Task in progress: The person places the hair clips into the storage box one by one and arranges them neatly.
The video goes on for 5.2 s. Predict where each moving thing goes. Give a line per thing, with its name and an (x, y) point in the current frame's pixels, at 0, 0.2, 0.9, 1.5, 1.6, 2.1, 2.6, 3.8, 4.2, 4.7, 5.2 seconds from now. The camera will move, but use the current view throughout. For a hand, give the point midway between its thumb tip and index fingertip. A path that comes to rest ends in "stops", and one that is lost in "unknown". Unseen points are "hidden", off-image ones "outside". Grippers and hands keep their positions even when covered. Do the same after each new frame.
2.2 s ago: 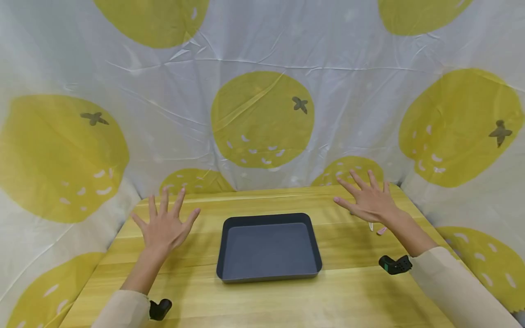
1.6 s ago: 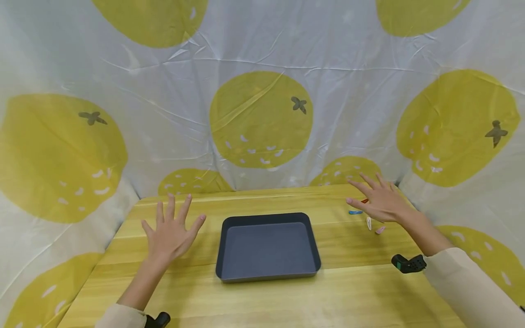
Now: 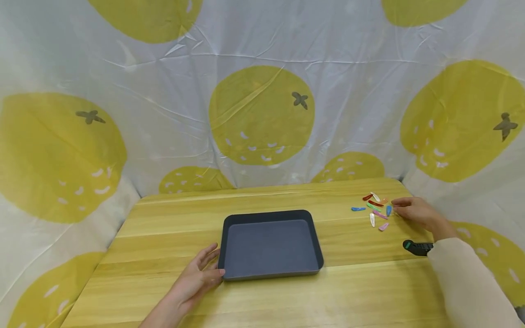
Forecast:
blue hair clip: (389, 210) (389, 211) (392, 210) (389, 206) (385, 205) (369, 201) (349, 202) (301, 207) (284, 211) (263, 216) (244, 229)
right hand: (388, 206) (385, 207) (385, 207) (381, 202) (378, 202) (363, 199) (342, 199) (293, 205) (277, 209) (255, 214) (236, 227)

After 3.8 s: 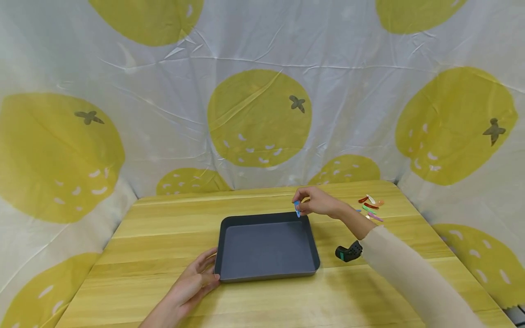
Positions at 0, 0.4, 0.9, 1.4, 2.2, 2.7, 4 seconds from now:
blue hair clip: (298, 208) (281, 212) (260, 217) (242, 230) (230, 241) stops
right hand: (290, 206) (274, 210) (252, 215) (233, 228) (222, 237) (223, 236) (224, 230)

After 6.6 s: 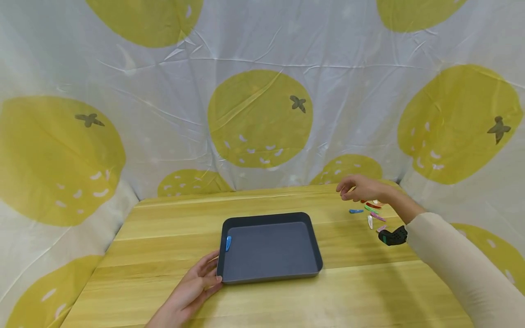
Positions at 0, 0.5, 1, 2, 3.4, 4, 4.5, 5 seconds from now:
light pink hair clip: (381, 229) (381, 229) (381, 229) (379, 228) (354, 216) (330, 217) (307, 217) (282, 222)
right hand: (334, 195) (355, 204) (371, 223) (376, 232) (346, 215) (322, 215) (299, 214) (274, 219)

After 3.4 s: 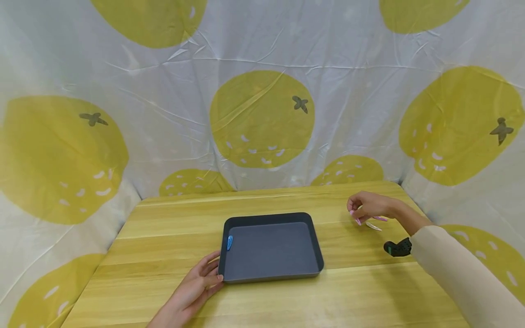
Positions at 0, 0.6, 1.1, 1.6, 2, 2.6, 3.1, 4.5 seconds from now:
light pink hair clip: (355, 217) (332, 217) (309, 217) (283, 221) (272, 227) (252, 235) (242, 238) (236, 244)
right hand: (347, 216) (324, 215) (300, 214) (275, 219) (263, 224) (243, 231) (234, 234) (228, 241)

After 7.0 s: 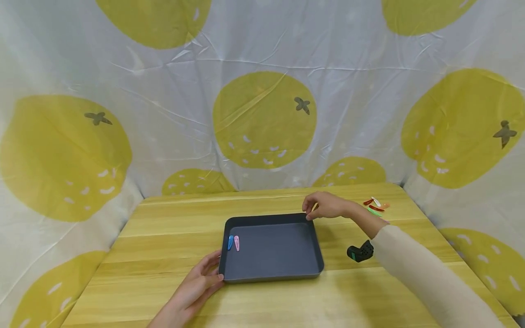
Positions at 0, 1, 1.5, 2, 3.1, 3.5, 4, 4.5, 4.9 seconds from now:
white hair clip: (374, 228) (374, 228) (374, 228) (371, 227) (356, 217) (337, 215) (324, 213) (311, 211) (296, 214)
right hand: (301, 216) (357, 217) (366, 223) (366, 228) (350, 217) (333, 214) (319, 213) (307, 211) (290, 213)

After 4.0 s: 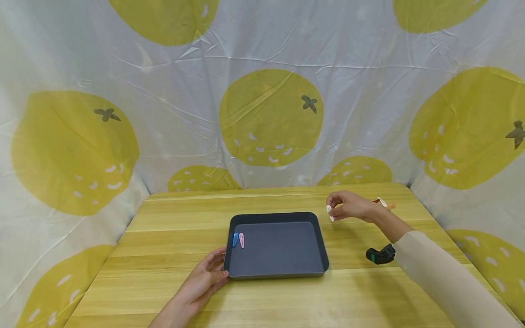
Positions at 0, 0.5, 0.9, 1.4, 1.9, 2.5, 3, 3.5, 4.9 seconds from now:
white hair clip: (330, 212) (317, 210) (301, 213) (278, 218) (258, 230) (245, 238) stops
right hand: (325, 212) (312, 209) (296, 212) (272, 217) (252, 230) (240, 237) (239, 237) (239, 239) (249, 232)

